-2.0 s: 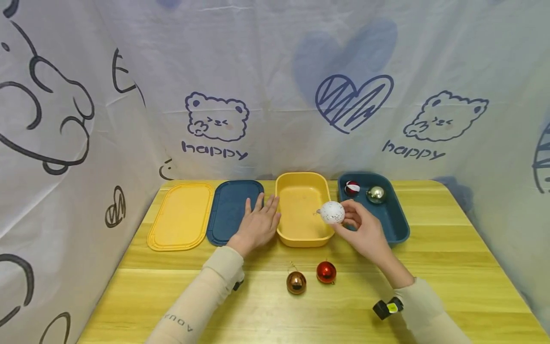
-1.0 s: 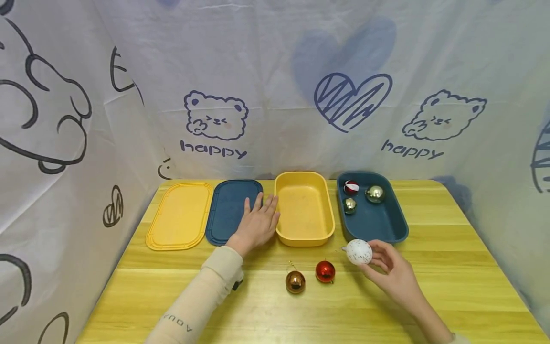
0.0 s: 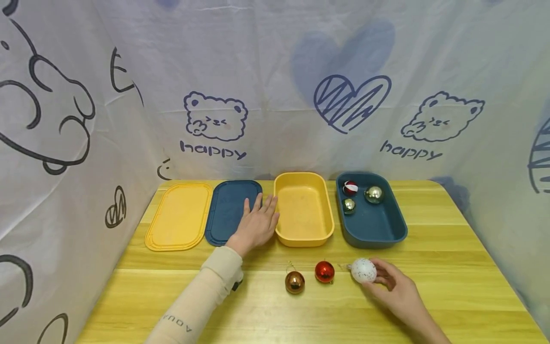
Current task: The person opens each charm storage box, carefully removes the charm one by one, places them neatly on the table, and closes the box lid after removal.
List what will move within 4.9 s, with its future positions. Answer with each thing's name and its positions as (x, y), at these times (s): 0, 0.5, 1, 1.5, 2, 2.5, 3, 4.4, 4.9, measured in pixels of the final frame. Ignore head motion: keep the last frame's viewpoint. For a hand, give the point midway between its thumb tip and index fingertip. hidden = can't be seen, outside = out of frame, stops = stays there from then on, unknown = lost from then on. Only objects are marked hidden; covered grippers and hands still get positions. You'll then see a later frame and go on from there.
right hand: (359, 265) (357, 266) (356, 266) (356, 267) (367, 261) (374, 226) (363, 206) (347, 202) (344, 203)

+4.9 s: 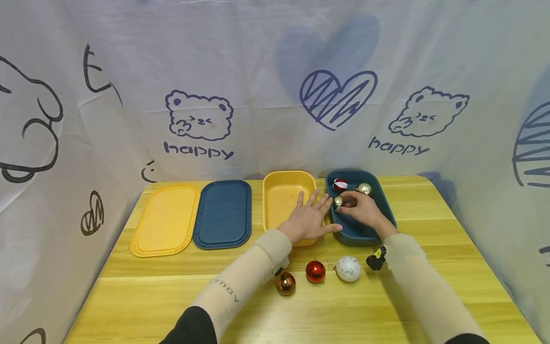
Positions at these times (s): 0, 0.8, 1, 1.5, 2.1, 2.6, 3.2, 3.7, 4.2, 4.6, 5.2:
small gold ball ornament: (339, 202) (340, 201) (340, 200) (341, 200) (326, 221) (314, 237) (296, 274) (292, 302) (293, 313) (292, 316) (292, 318)
right hand: (334, 200) (336, 200) (337, 199) (337, 200) (324, 219) (312, 235) (296, 269) (291, 295) (291, 306) stops

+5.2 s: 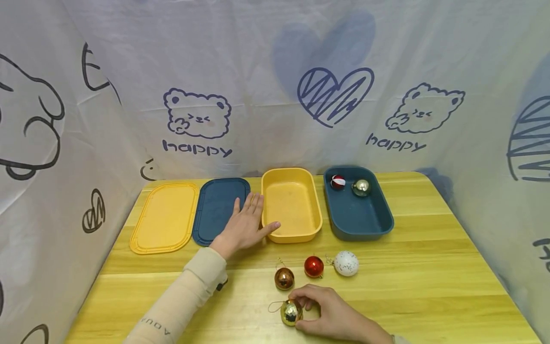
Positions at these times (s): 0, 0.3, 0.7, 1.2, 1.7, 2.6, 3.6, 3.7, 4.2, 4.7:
right hand: (289, 303) (289, 304) (290, 303) (315, 255) (337, 210) (337, 184) (337, 182) (336, 182) (333, 181) (330, 183)

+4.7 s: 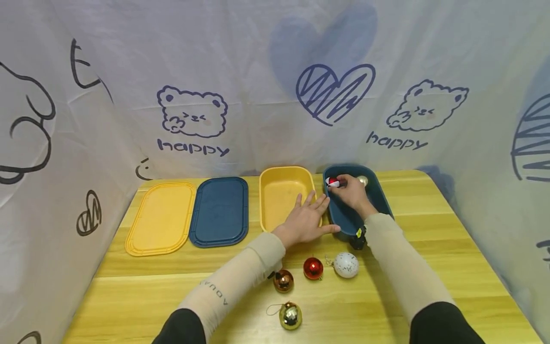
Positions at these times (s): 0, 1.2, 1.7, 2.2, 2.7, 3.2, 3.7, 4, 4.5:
red and white ball ornament: (333, 183) (340, 181) (343, 197) (352, 203) (356, 213) (357, 233) (338, 265) (327, 283) (322, 297)
right hand: (329, 183) (337, 182) (341, 196) (349, 203) (354, 212) (355, 233) (336, 262) (326, 278) (319, 290)

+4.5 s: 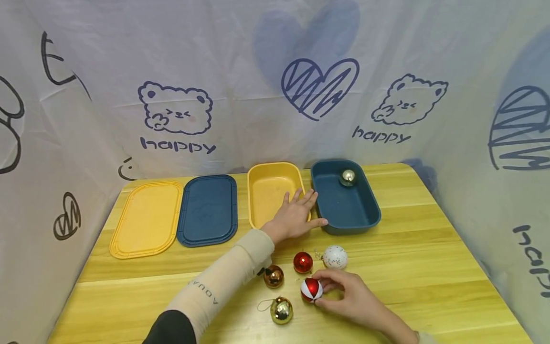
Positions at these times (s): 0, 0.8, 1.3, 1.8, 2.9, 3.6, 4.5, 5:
right hand: (309, 283) (308, 289) (308, 290) (309, 290) (346, 196) (345, 175) (341, 173) (338, 174)

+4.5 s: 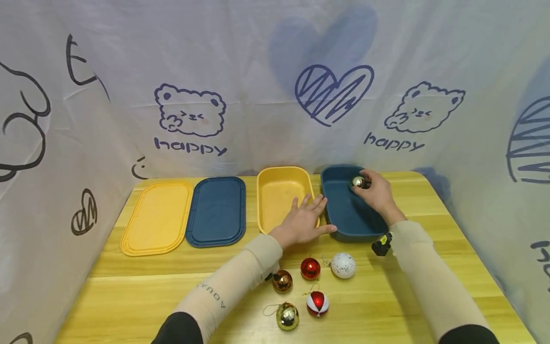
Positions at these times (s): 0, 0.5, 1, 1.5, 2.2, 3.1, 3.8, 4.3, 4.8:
larger pale gold ball ornament: (358, 183) (352, 184) (347, 182) (345, 181) (348, 178) (354, 197) (360, 233) (360, 262) (355, 283)
right hand: (352, 179) (348, 180) (345, 180) (341, 185) (346, 180) (351, 198) (358, 232) (358, 259) (352, 277)

